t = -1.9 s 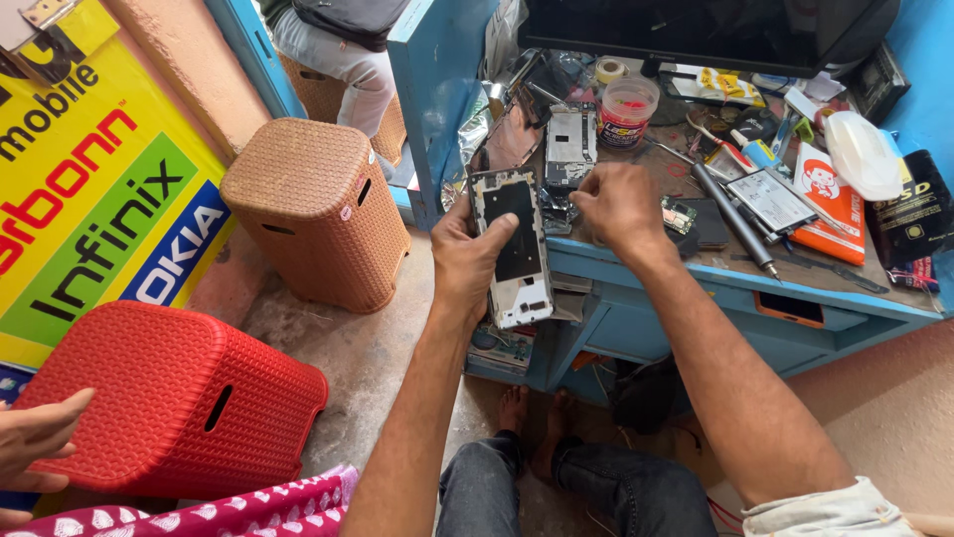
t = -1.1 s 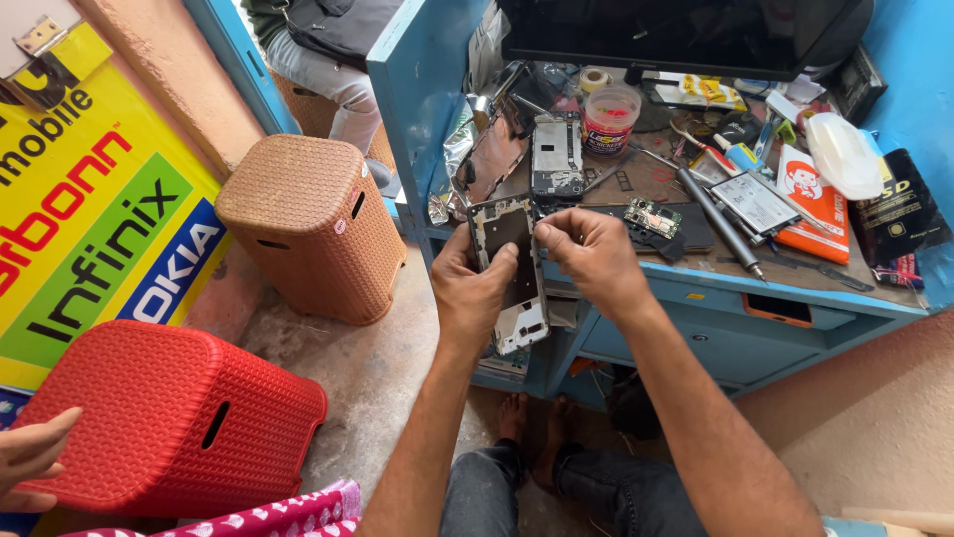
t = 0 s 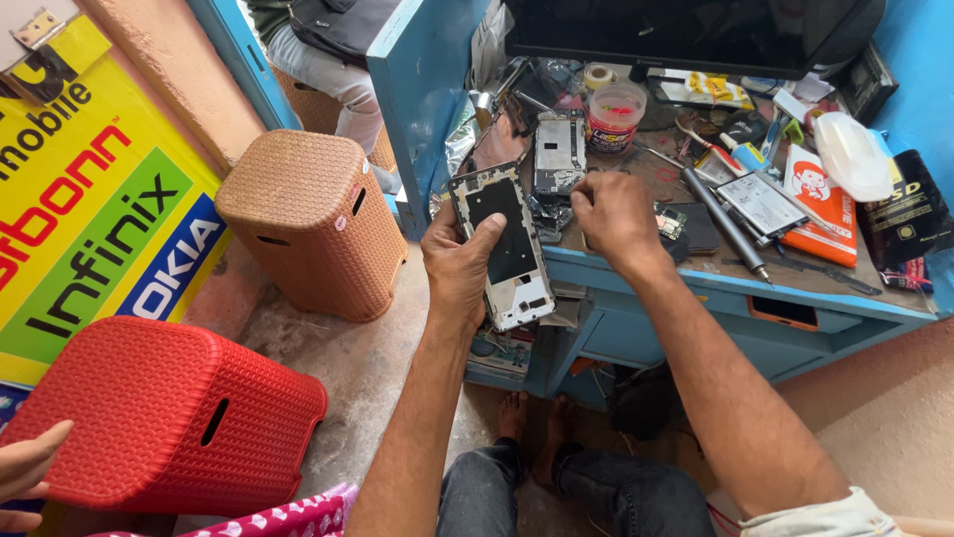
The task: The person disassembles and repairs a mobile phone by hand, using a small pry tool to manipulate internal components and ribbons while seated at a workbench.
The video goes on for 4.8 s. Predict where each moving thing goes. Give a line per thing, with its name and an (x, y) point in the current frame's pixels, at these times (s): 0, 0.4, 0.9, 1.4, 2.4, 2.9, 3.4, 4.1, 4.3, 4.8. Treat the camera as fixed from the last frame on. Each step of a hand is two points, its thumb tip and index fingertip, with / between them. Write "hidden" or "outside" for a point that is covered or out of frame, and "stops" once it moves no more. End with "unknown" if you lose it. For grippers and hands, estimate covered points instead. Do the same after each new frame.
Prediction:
phone chassis with black centre panel: (502, 248) (501, 249) (506, 247) (520, 234) (519, 225) (509, 237) (503, 239) (510, 244) stops
left hand: (500, 219)/(488, 195) (501, 219)/(489, 196) (505, 217)/(494, 195) (523, 204)/(517, 192) (523, 194)/(520, 178) (509, 206)/(498, 183) (506, 212)/(496, 189) (514, 213)/(505, 198) (510, 210)/(500, 189) (514, 218)/(506, 194)
right hand: (570, 195)/(575, 193) (552, 206)/(552, 209) (538, 215)/(534, 222) (550, 203)/(560, 208) (574, 178)/(577, 202) (563, 208)/(565, 204) (539, 205)/(535, 207) (543, 202)/(549, 207) (543, 197)/(538, 208) (544, 179)/(537, 176)

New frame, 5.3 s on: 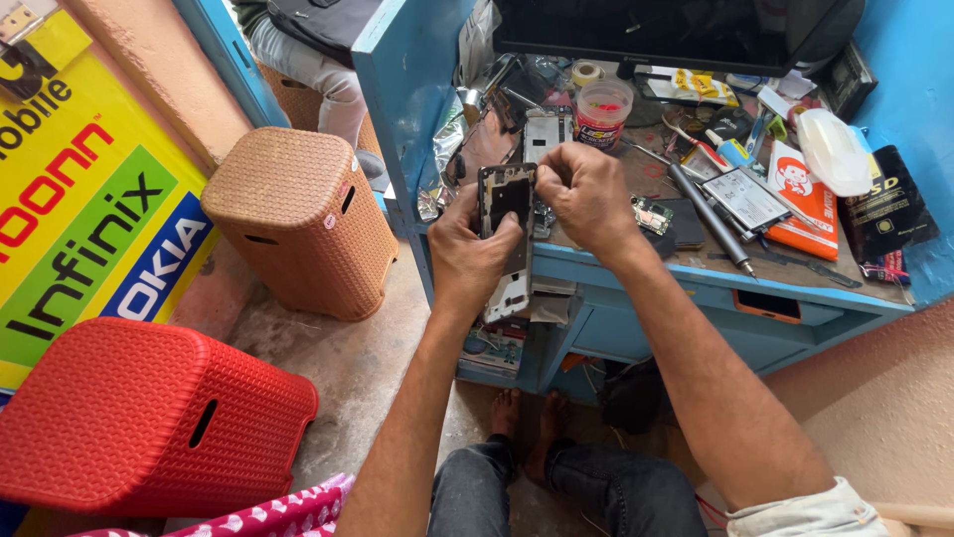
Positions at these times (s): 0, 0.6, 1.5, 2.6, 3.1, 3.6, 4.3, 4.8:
phone chassis with black centre panel: (507, 242) (489, 251) (503, 255) (540, 219) (556, 208) stops
left hand: (514, 213)/(512, 191) (494, 221)/(488, 191) (503, 226)/(498, 203) (505, 186)/(507, 192) (521, 179)/(517, 190) (515, 159)/(507, 175) (501, 158)/(505, 173) (486, 133)/(494, 142)
right hand: (540, 173)/(543, 175) (552, 193)/(553, 189) (531, 174)/(526, 191) (564, 156)/(558, 175) (569, 153)/(566, 168) (571, 149)/(566, 163) stops

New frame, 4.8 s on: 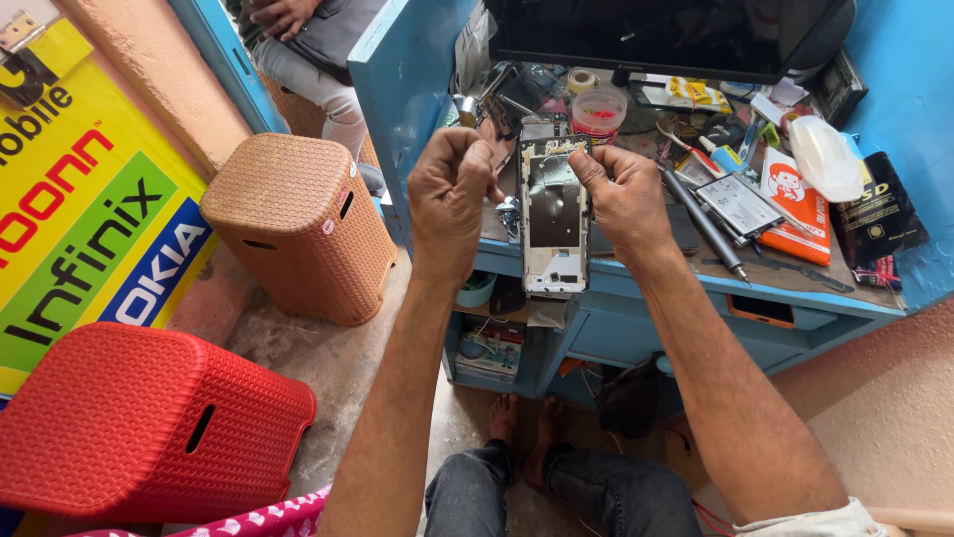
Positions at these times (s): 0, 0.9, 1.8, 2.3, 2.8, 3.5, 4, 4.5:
phone chassis with black centre panel: (556, 216) (565, 220) (574, 225) (593, 221) (605, 222) (593, 212) (584, 209) (582, 211)
left hand: (482, 144)/(490, 153) (425, 83)/(435, 89) (391, 9)/(410, 43) (477, 114)/(482, 139) (505, 172)/(508, 178) (560, 179)/(560, 185) (555, 179)/(551, 185) (558, 175)/(546, 181)
right hand: (573, 159)/(566, 175) (581, 163)/(571, 178) (586, 167)/(578, 180) (616, 160)/(605, 177) (633, 161)/(623, 177) (622, 157)/(610, 168) (600, 159)/(603, 166) (597, 159)/(601, 168)

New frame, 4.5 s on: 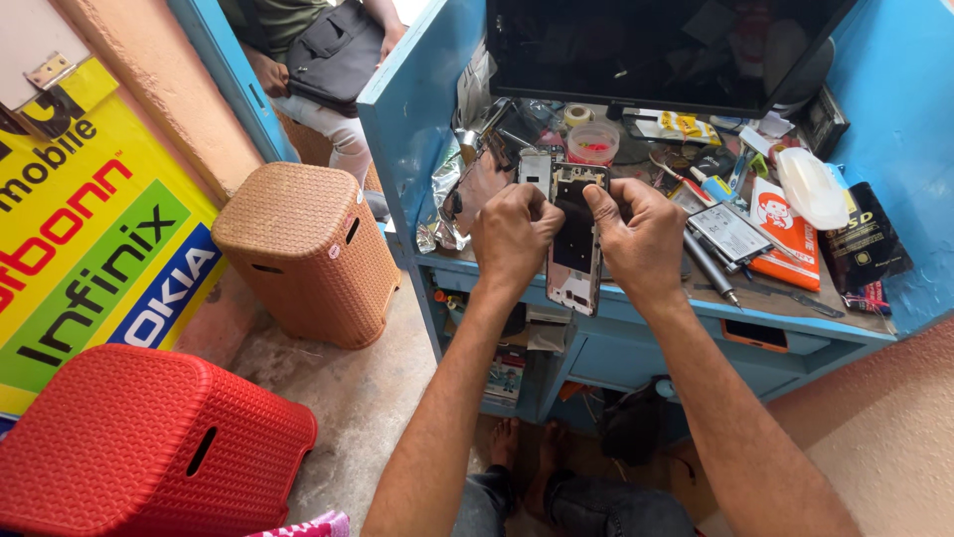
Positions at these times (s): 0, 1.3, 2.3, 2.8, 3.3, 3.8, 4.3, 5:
phone chassis with black centre panel: (575, 239) (596, 229) (592, 233) (588, 229) (591, 220) stops
left hand: (553, 204)/(541, 209) (511, 214)/(510, 217) (567, 194)/(566, 194) (558, 188)/(552, 193) (534, 190)/(526, 199) (521, 199)/(522, 197) (564, 209)/(559, 206) (548, 209)/(544, 212)
right hand: (588, 190)/(593, 198) (631, 179)/(623, 195) (626, 183)/(616, 193) (611, 180)/(609, 191) (628, 170)/(615, 181) (639, 173)/(629, 194) (636, 173)/(626, 196) (629, 173)/(620, 192)

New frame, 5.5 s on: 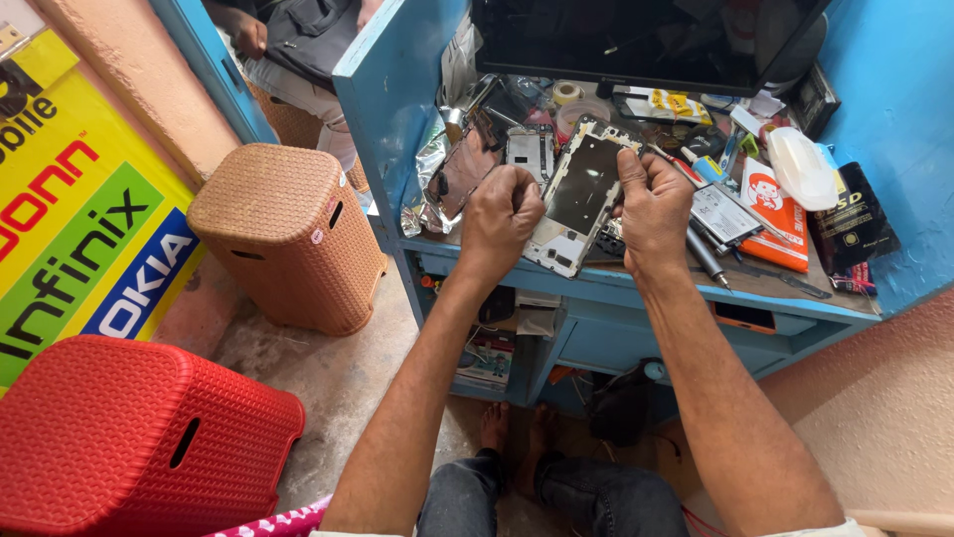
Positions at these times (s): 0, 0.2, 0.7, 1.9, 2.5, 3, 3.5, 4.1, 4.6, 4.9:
phone chassis with black centre panel: (580, 198) (580, 199) (595, 194) (608, 184) (592, 175) (591, 161) (609, 175) (592, 169) (594, 159) (567, 168)
left hand: (533, 189)/(527, 196) (535, 187)/(531, 197) (503, 193)/(498, 192) (541, 231)/(538, 231) (528, 204)/(522, 214) (516, 206)/(510, 213) (501, 192)/(499, 193) (516, 189)/(517, 194) (479, 175)/(483, 180) (516, 184)/(510, 172)
right hand: (623, 152)/(613, 174) (625, 150)/(614, 172) (645, 149)/(634, 169) (665, 147)/(648, 162) (620, 169)/(620, 192) (625, 159)/(625, 183) (673, 158)/(655, 181) (638, 163)/(628, 183) (648, 162)/(633, 181) (629, 166)/(619, 178)

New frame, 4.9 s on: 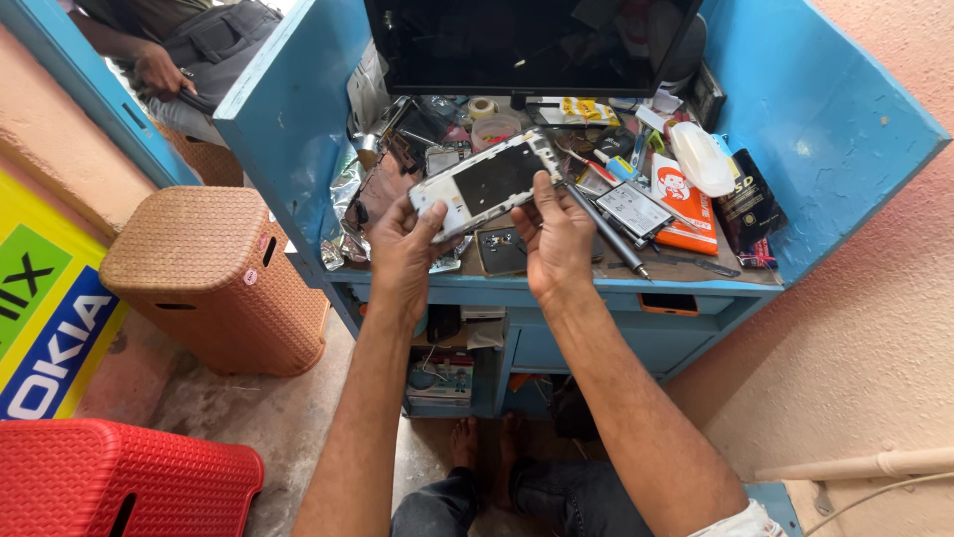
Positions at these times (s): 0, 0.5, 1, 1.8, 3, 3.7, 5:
phone chassis with black centre panel: (484, 185) (396, 227) (400, 361) (408, 392) (459, 410) (458, 412) outside
phone battery with white label: (634, 210) (634, 210) (634, 210) (662, 186) hidden hidden hidden
flat silver pry tool: hidden hidden hidden (613, 220) (613, 220) (613, 220) outside
left hand: (437, 205)/(432, 193) (349, 261)/(335, 241) (341, 397)/(335, 378) (354, 423)/(347, 399) (398, 442)/(398, 410) (396, 444)/(396, 411) outside/(539, 533)
right hand: (541, 177)/(534, 189) (608, 208)/(602, 208) (675, 229)/(680, 217) (686, 195)/(682, 173) (645, 224)/(652, 215) (643, 220)/(658, 218) outside

